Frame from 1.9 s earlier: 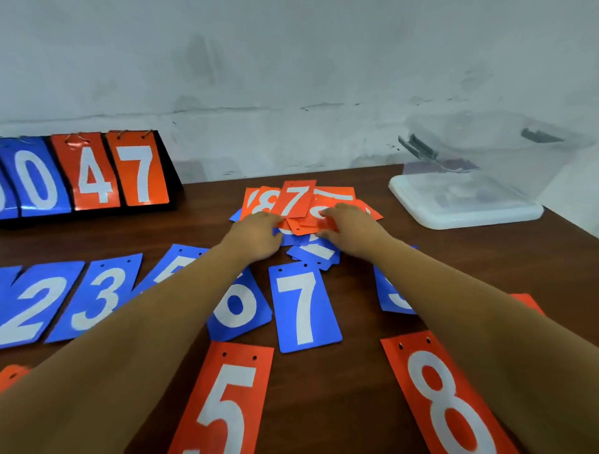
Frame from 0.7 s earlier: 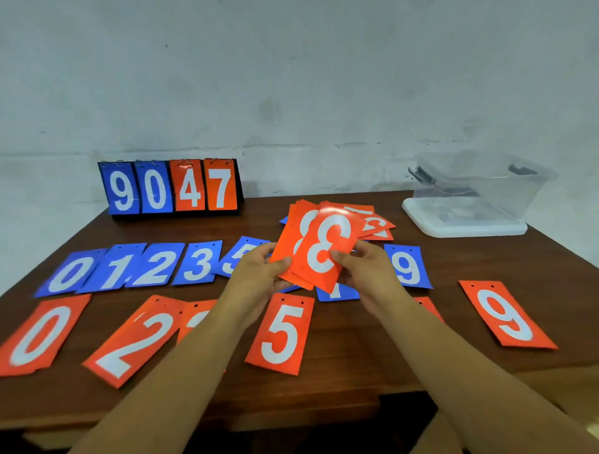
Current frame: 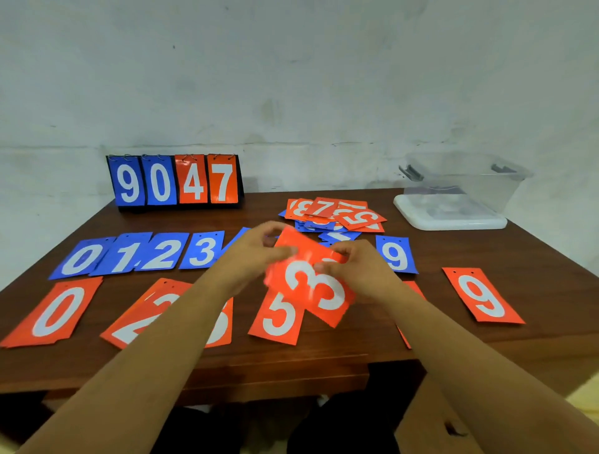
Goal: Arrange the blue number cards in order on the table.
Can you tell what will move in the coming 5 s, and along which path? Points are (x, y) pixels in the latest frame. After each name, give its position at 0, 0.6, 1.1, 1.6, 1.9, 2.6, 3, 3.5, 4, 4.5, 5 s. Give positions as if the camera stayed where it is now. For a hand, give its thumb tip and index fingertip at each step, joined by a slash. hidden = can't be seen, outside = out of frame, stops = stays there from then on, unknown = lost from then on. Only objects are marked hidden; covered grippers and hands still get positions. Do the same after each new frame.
orange 3 card: (315, 286) (299, 281) (241, 293) (207, 321) (201, 344) hidden hidden hidden hidden hidden hidden
orange 3 card: (291, 232) (284, 241) (169, 282) (164, 294) (200, 290) (213, 327) stops
orange 4 card: hidden (273, 254) (135, 286) (121, 293) (160, 293) (181, 292) (254, 293) (343, 287) (327, 287) (270, 312) (267, 323)
orange 5 card: (278, 315) (278, 315) (278, 315) (278, 315) (278, 315) (278, 315) (278, 315) (289, 307) (313, 329) (318, 315) (332, 320)
left hand: (296, 247)/(296, 229) (292, 265)/(287, 259) (160, 281)/(160, 276) (149, 289)/(144, 284) (185, 286)/(179, 279) (178, 282)/(169, 276) (249, 284)/(238, 270) (293, 338)/(297, 311) (300, 306)/(297, 286) (254, 323)/(261, 296) (269, 271)/(272, 253)
right hand: (314, 261)/(318, 259) (312, 272)/(323, 273) (254, 281)/(262, 275) (218, 298)/(234, 283) (209, 278)/(214, 281) (229, 294)/(236, 297) (269, 279)/(270, 281) (363, 276)/(362, 279) (346, 275)/(343, 279) (312, 331)/(306, 306) (330, 271)/(332, 257)

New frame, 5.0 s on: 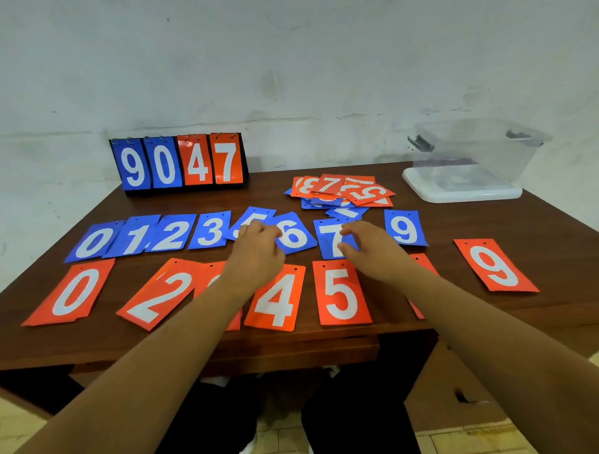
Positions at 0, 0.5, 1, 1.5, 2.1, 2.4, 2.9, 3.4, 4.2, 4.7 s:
orange 7 card: (328, 183) (328, 183) (325, 183) (324, 169) (298, 217) (304, 214) (292, 226) (313, 236) (429, 258) (393, 289)
orange 8 card: (307, 185) (307, 185) (306, 183) (282, 173) (262, 202) (279, 183) (284, 190) (289, 229) (350, 247) (352, 257)
left hand: (277, 246)/(278, 229) (301, 199)/(303, 185) (295, 188)/(288, 179) (263, 165)/(265, 166) (263, 174)/(260, 168) (251, 161)/(268, 171) (270, 204)/(266, 195) (291, 224)/(288, 215) (347, 241)/(337, 236) (351, 252)/(340, 245)
right hand: (338, 244)/(339, 231) (345, 194)/(347, 188) (326, 191)/(327, 192) (343, 160)/(338, 163) (314, 187)/(318, 189) (325, 196)/(329, 194) (308, 213)/(311, 199) (323, 231)/(332, 233) (448, 250)/(448, 253) (402, 259)/(414, 257)

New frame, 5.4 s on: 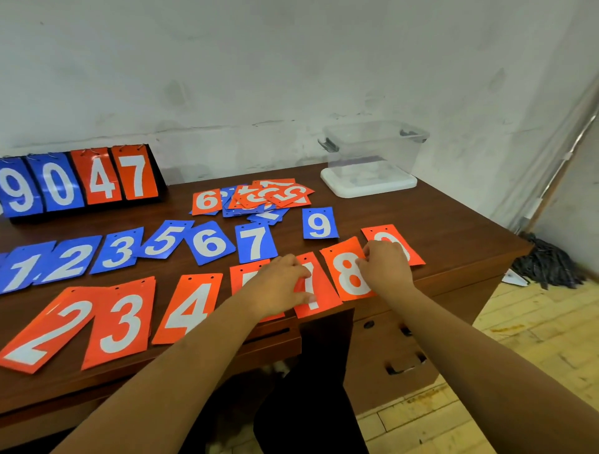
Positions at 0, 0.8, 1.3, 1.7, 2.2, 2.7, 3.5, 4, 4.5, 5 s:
orange 6 card: hidden (255, 193) (256, 195) (235, 196) (191, 213) (203, 256) (189, 264) (190, 262) (246, 263) (275, 272)
orange 5 card: (289, 195) (285, 190) (278, 193) (274, 188) (229, 193) (207, 231) (224, 227) (252, 297) stops
left hand: (316, 295)/(313, 268) (236, 211)/(235, 206) (250, 202)/(250, 200) (216, 181)/(218, 187) (173, 189)/(176, 187) (188, 224)/(188, 207) (180, 239)/(172, 223) (170, 244)/(159, 237) (231, 248)/(223, 239) (261, 253)/(254, 243)
right hand: (357, 255)/(366, 249) (288, 203)/(291, 195) (276, 199)/(280, 196) (290, 183)/(284, 181) (271, 192)/(246, 184) (219, 205)/(221, 208) (253, 208)/(248, 207) (259, 276)/(271, 269) (264, 231)/(261, 240) (323, 276)/(330, 256)

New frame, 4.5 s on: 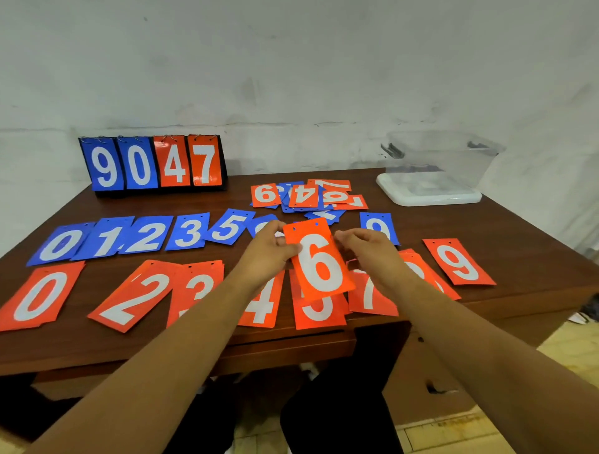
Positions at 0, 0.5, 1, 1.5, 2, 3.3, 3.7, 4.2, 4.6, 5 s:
orange 7 card: (369, 294) (386, 284) (419, 275) stops
orange 6 card: (318, 259) (343, 272) (373, 281) (382, 290) (363, 291) stops
orange 4 card: (303, 196) (303, 196) (303, 196) (303, 196) (303, 196) (293, 191) (283, 216) (268, 280) (248, 245) (316, 232)
orange 6 card: (334, 197) (334, 197) (334, 197) (334, 197) (334, 197) (334, 200) (347, 223) (306, 270) (285, 264) (286, 259)
left hand: (303, 243)/(296, 234) (330, 251)/(323, 241) (356, 262)/(349, 252) (372, 279)/(375, 267) (340, 237)/(340, 235) (285, 171)/(285, 177) (258, 202)/(247, 190) (262, 238)/(266, 223) (260, 241)/(250, 229) (258, 256)/(259, 254)
right hand: (337, 230)/(333, 239) (388, 283)/(393, 263) (406, 262)/(407, 250) (386, 283)/(386, 268) (386, 237)/(383, 229) (358, 192)/(355, 192) (363, 201)/(365, 200) (320, 243)/(324, 240) (299, 250)/(307, 242) (316, 241)/(314, 238)

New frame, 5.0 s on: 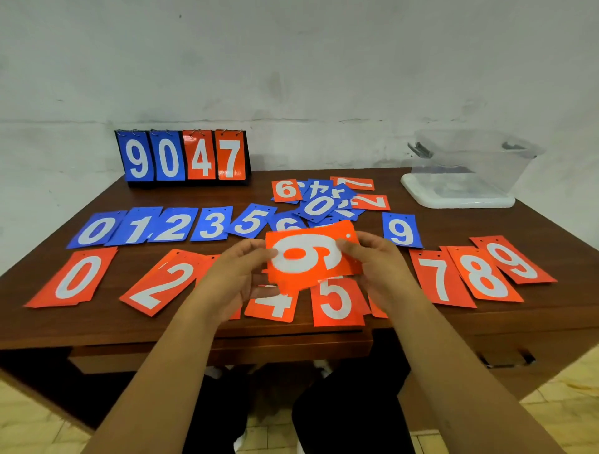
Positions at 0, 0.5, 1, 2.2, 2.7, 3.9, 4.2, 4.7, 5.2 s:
orange 4 card: (337, 230) (292, 232) (333, 240) (305, 250) (273, 290) (279, 291) stops
orange 6 card: (307, 256) (319, 252) (418, 245) (386, 285) stops
orange 9 card: (285, 190) (285, 190) (285, 190) (285, 190) (285, 190) (287, 191) (285, 193) (250, 169) (243, 168)
blue 5 card: hidden hidden hidden hidden hidden (299, 182) (299, 182) (276, 188) (279, 167)
left hand: (279, 251)/(280, 249) (293, 252)/(284, 247) (320, 243)/(313, 226) (278, 237)/(277, 230) (266, 273)/(261, 247) (292, 190)/(267, 184) (277, 196)/(265, 191) (244, 176)/(241, 175) (237, 172)/(233, 170)
right hand: (337, 239)/(336, 236) (330, 255)/(333, 249) (433, 235)/(440, 230) (321, 248)/(322, 261) (311, 285)/(299, 270) (312, 199)/(319, 197) (302, 195)/(309, 191) (277, 200)/(276, 185) (277, 183)/(287, 173)

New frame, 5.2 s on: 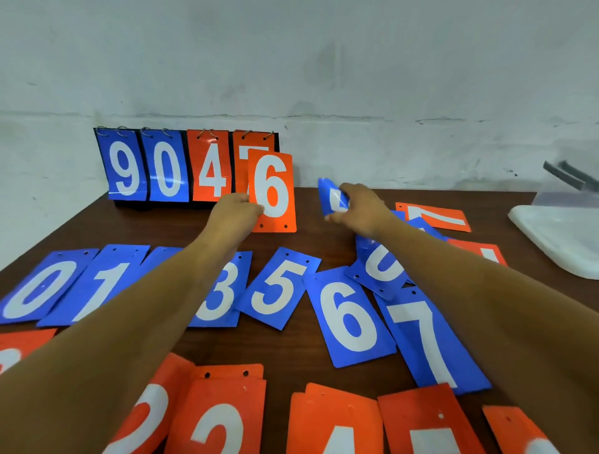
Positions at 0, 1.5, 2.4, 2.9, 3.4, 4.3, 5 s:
orange 9 card: (271, 191) (302, 423) (471, 357) outside outside outside outside
blue 5 card: (332, 198) hidden outside outside outside outside outside
blue 7 card: (431, 339) (431, 339) (431, 339) (431, 339) (431, 339) (431, 339) (444, 351)
left hand: (262, 201)/(256, 195) outside/(276, 400) (503, 411)/(463, 348) (587, 380)/(532, 328) outside outside (466, 356)/(456, 319)
right hand: (323, 217)/(338, 201) (457, 428)/(460, 415) outside outside outside outside outside

